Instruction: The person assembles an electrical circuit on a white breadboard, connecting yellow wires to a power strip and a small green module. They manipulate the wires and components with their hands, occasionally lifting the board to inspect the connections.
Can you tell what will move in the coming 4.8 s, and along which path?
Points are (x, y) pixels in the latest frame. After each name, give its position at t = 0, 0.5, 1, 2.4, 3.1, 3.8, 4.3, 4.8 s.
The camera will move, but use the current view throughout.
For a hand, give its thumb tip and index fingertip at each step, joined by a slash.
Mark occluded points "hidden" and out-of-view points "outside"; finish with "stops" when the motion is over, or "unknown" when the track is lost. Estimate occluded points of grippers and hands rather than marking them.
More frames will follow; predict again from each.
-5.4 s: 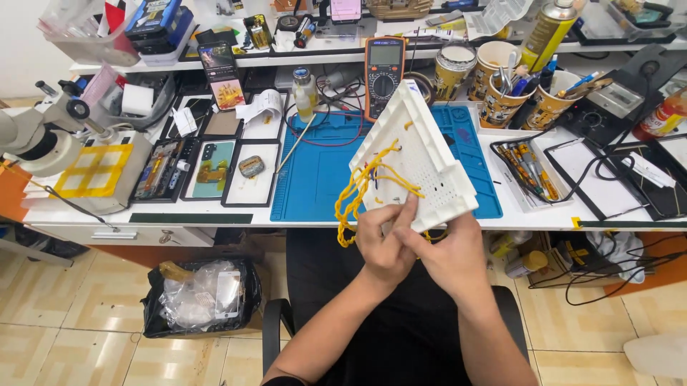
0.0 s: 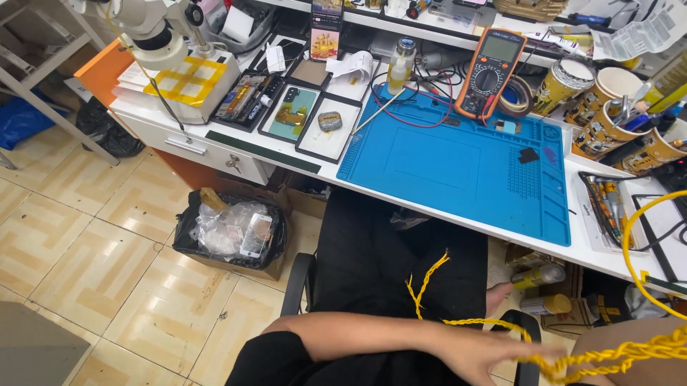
white perforated board with power socket: hidden hidden hidden (433, 241) (447, 145) (451, 139) stops
bundle of twisted yellow wires: (590, 357) (499, 302) (468, 230) (485, 187) (464, 115) (454, 78) stops
yellow and black UV lamp: hidden hidden hidden hidden outside outside outside (493, 72)
left hand: outside/(551, 348) (415, 282)/(410, 291) (384, 160)/(384, 184) (449, 176)/(439, 179) (415, 113)/(422, 102) outside outside (482, 93)/(494, 43)

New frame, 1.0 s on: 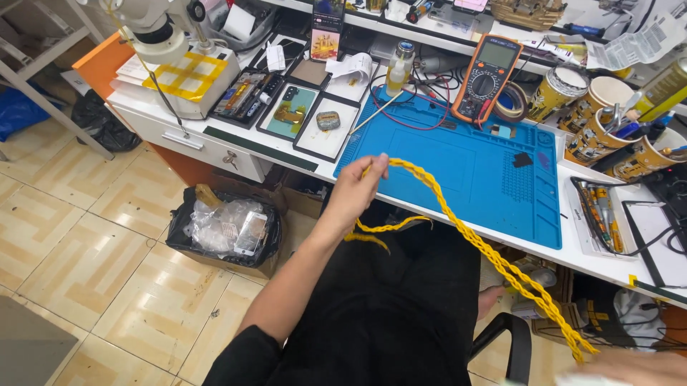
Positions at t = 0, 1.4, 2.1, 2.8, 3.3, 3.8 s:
white perforated board with power socket: hidden (432, 241) (447, 146) (451, 141) stops
bundle of twisted yellow wires: (467, 231) (485, 188) (466, 117) (457, 80) stops
yellow and black UV lamp: hidden hidden outside outside outside (495, 76)
left hand: (386, 159)/(385, 183) (449, 176)/(439, 179) (417, 114)/(424, 103) outside outside (483, 96)/(497, 47)
right hand: outside/(561, 342) (444, 271)/(445, 225) (429, 178)/(440, 138) (529, 115)/(530, 90) (500, 66)/(507, 39) (479, 112)/(504, 57)

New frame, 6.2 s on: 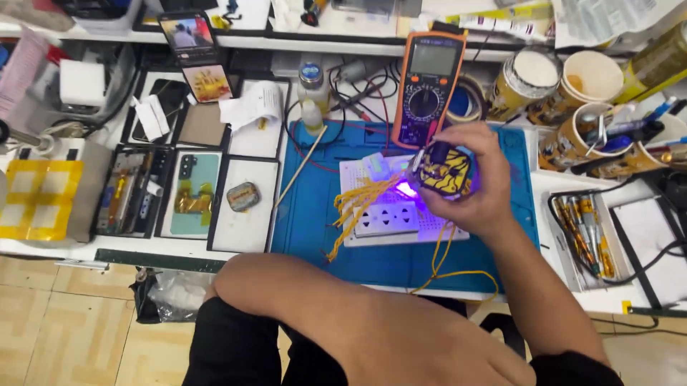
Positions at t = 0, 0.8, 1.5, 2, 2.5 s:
yellow and black UV lamp: (444, 169) (496, 148) (475, 155) (454, 160) (437, 160)
left hand: outside (464, 277)/(438, 215) (352, 79)/(348, 76) unknown
right hand: (419, 186)/(448, 137) (473, 170)/(496, 113) (457, 175)/(480, 121) (432, 183)/(460, 130) (425, 185)/(437, 132)

